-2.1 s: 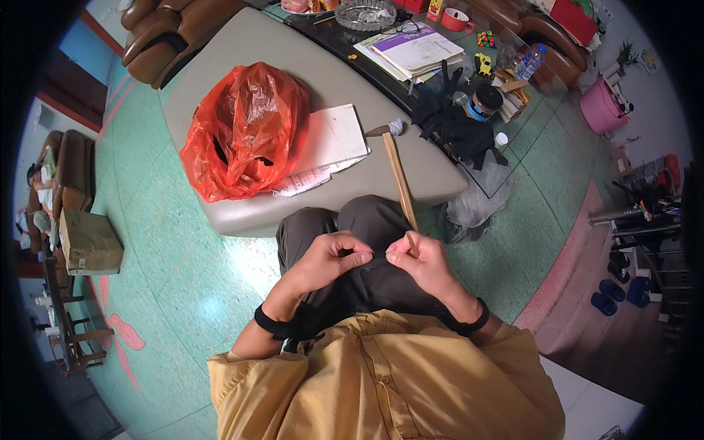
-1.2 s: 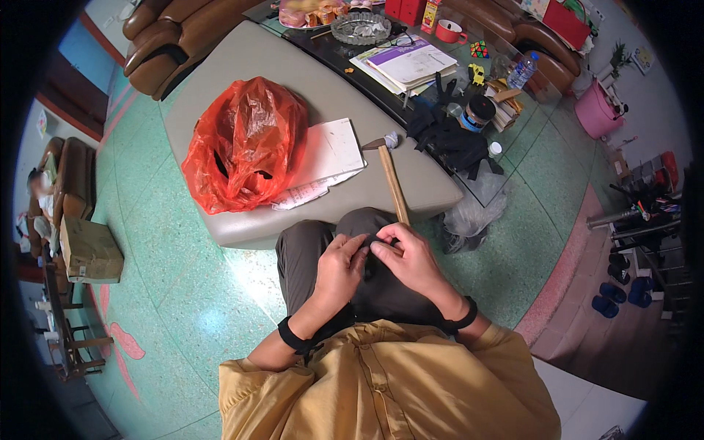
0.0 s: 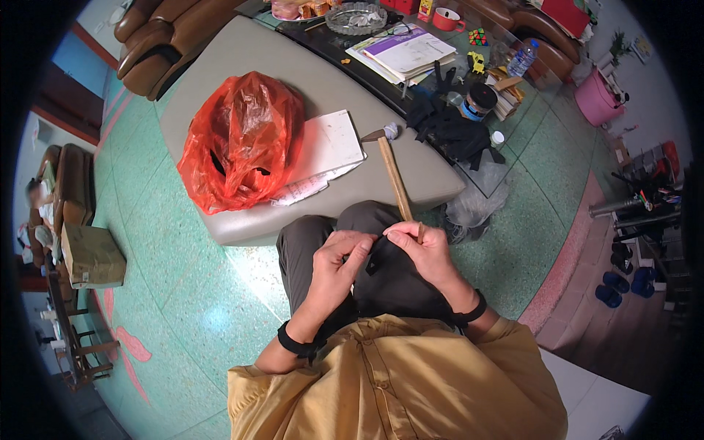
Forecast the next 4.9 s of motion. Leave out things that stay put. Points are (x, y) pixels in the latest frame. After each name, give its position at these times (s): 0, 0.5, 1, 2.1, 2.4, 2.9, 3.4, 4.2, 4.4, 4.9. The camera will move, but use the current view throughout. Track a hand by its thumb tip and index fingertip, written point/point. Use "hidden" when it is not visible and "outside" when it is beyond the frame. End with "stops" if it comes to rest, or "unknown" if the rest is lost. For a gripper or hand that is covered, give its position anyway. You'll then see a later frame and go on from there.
black V-shaped fabric piece: (377, 244) (377, 252) (373, 251) (370, 258) (370, 260) (363, 270) (367, 265) (366, 262) (363, 266) (361, 266)
thin pointed wooden stick: (420, 233) (414, 240) hidden hidden hidden (414, 273) (404, 274) (399, 272) (401, 269) (399, 276)
left hand: (364, 250)/(373, 239) (370, 253)/(369, 246) (369, 257)/(365, 249) (361, 266)/(356, 255) (360, 266)/(357, 256) (364, 276)/(361, 261) (366, 266)/(365, 254) (356, 264)/(354, 253) (353, 268)/(350, 258) (353, 260)/(354, 257)
right hand: (393, 233)/(390, 234) (386, 240)/(381, 238) (386, 245)/(384, 240) (385, 254)/(385, 247) (386, 261)/(385, 251) (388, 266)/(386, 258) (387, 268)/(389, 262) (375, 267)/(379, 259) (372, 268)/(376, 260) (370, 273)/(377, 266)

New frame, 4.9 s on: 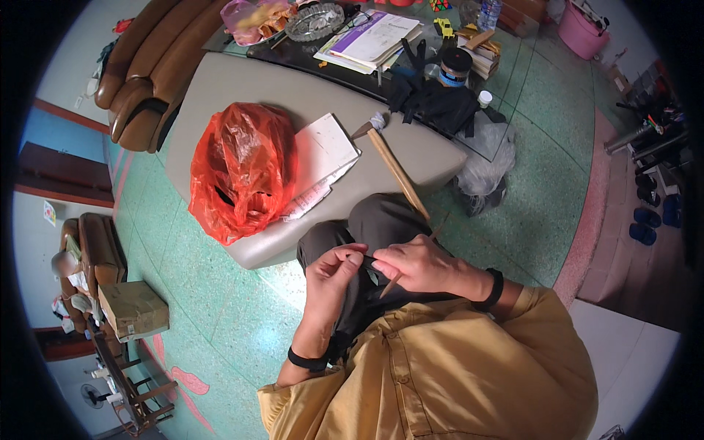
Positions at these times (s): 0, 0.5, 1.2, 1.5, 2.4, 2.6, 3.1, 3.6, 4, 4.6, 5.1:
black V-shaped fabric piece: (368, 262) (371, 274) (372, 273) (373, 272) (388, 251) (387, 253) (385, 259) (377, 256) (373, 243) (363, 238) (367, 244)
thin pointed wooden stick: (408, 264) (415, 257) (404, 277) (403, 277) (408, 224) (404, 219) (408, 224) (412, 229) (415, 233) (397, 242) (416, 245)
right hand: (379, 267)/(384, 259) (382, 274)/(389, 268) (386, 278)/(379, 264) (385, 274)/(380, 264) (391, 229)/(397, 229) (384, 234)/(388, 236) (374, 238)/(382, 244) (376, 241)/(389, 243) (391, 234)/(385, 239) (382, 253)/(380, 250) (397, 256)/(378, 255)

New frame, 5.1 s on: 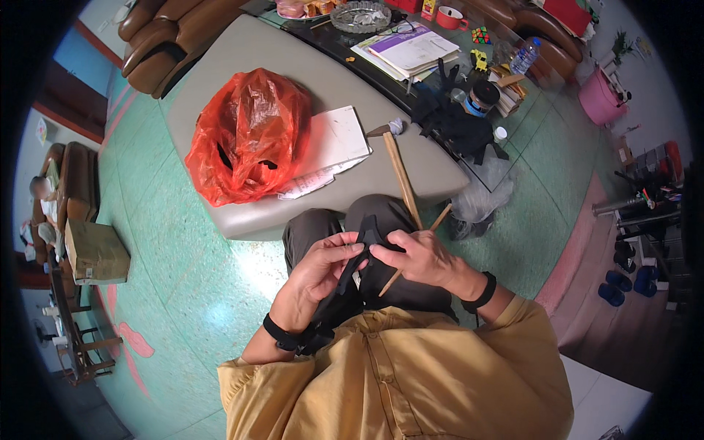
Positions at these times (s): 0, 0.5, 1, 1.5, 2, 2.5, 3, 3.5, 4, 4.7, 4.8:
thin pointed wooden stick: (416, 249) (398, 233) (403, 233) (413, 254) (410, 257) (404, 243) (405, 249) (401, 245) (397, 236) (408, 248) (410, 254)
left hand: (358, 245)/(362, 240) (366, 251)/(363, 237) (373, 255)/(370, 242) (372, 259)/(370, 247) (365, 238)/(366, 241) (377, 250)/(373, 248) (376, 253)/(370, 255) (372, 249)/(369, 252) (372, 246)/(366, 250) (368, 244)/(372, 244) (370, 245)/(374, 245)
right hand: (394, 255)/(378, 250) (383, 244)/(384, 242) (382, 243)/(382, 242) (387, 245)/(384, 244) (383, 252)/(381, 249) (387, 247)/(391, 248) (390, 247)/(396, 246) (386, 246)/(393, 248) (384, 242)/(393, 238) (380, 251)/(385, 255) (381, 256)/(386, 261)

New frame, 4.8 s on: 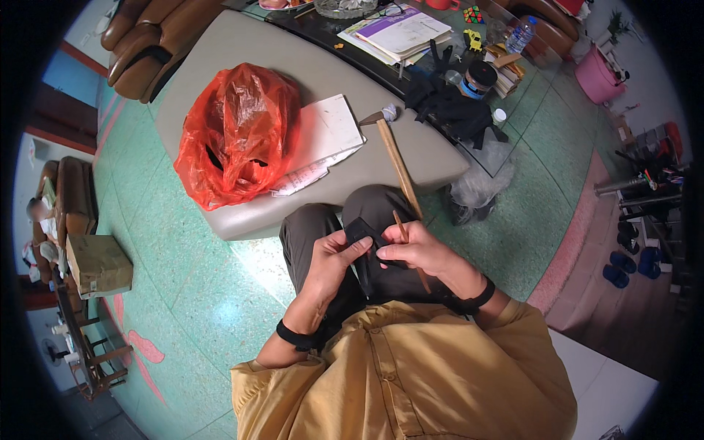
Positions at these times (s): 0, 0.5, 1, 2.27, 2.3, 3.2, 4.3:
black V-shaped fabric piece: (364, 235) (366, 232) (364, 234) (368, 251) (368, 251) (362, 245) (355, 239)
left hand: (368, 241)/(372, 241) (369, 238)/(373, 236) (365, 238)/(369, 236) (379, 253)/(381, 256) (380, 253)/(381, 256) (376, 249)/(379, 249) (363, 238)/(369, 242)

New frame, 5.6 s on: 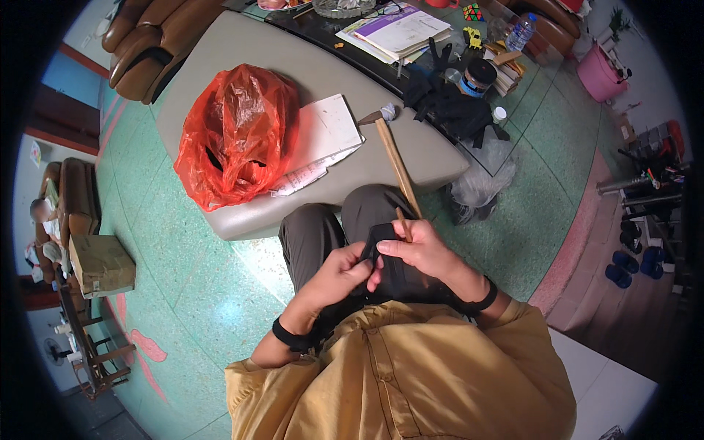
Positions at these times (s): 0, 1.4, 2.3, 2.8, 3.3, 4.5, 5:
thin pointed wooden stick: (407, 232) (409, 246) (413, 247) (405, 254) (409, 249) (407, 244) (397, 221)
left hand: (370, 264)/(377, 265) (370, 249)/(366, 251) (367, 245)/(363, 243) (366, 243)/(361, 246) (365, 240)/(361, 241) (358, 238)/(351, 229) (372, 235)/(372, 235)
right hand: (378, 243)/(400, 250) (386, 241)/(390, 247) (390, 235)/(393, 233) (385, 237)/(388, 241) (388, 230)/(391, 237) (385, 222)/(390, 225) (379, 231)/(389, 237)

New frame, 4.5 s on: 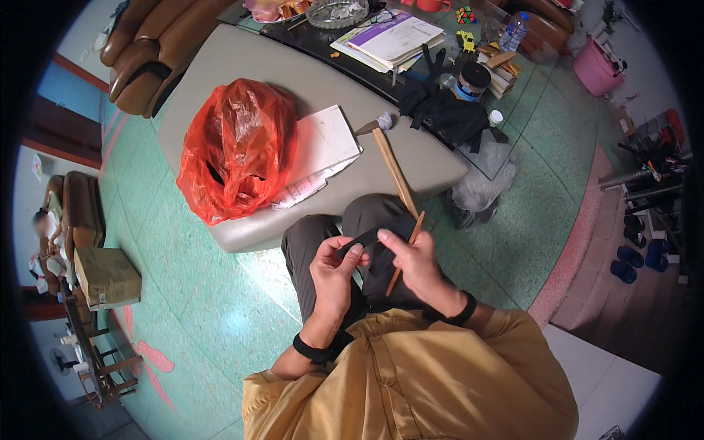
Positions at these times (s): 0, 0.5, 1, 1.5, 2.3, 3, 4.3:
black V-shaped fabric piece: (377, 239) (376, 248) (379, 246) (369, 244) (363, 244) (376, 251) (355, 195)
thin pointed wooden stick: (406, 252) (396, 230) (413, 253) (410, 251) (414, 256) (406, 252) (407, 202)
left hand: (358, 247)/(351, 239) (372, 245)/(372, 244) (370, 237)/(374, 243) (367, 246)/(358, 261) (353, 229)/(363, 233) (374, 258)/(371, 272) (343, 211)/(349, 212)
right hand: (384, 231)/(389, 234) (378, 240)/(389, 245) (382, 252)/(391, 262) (384, 259)/(394, 267) (389, 263)/(393, 277) (387, 256)/(402, 261) (405, 206)/(416, 200)

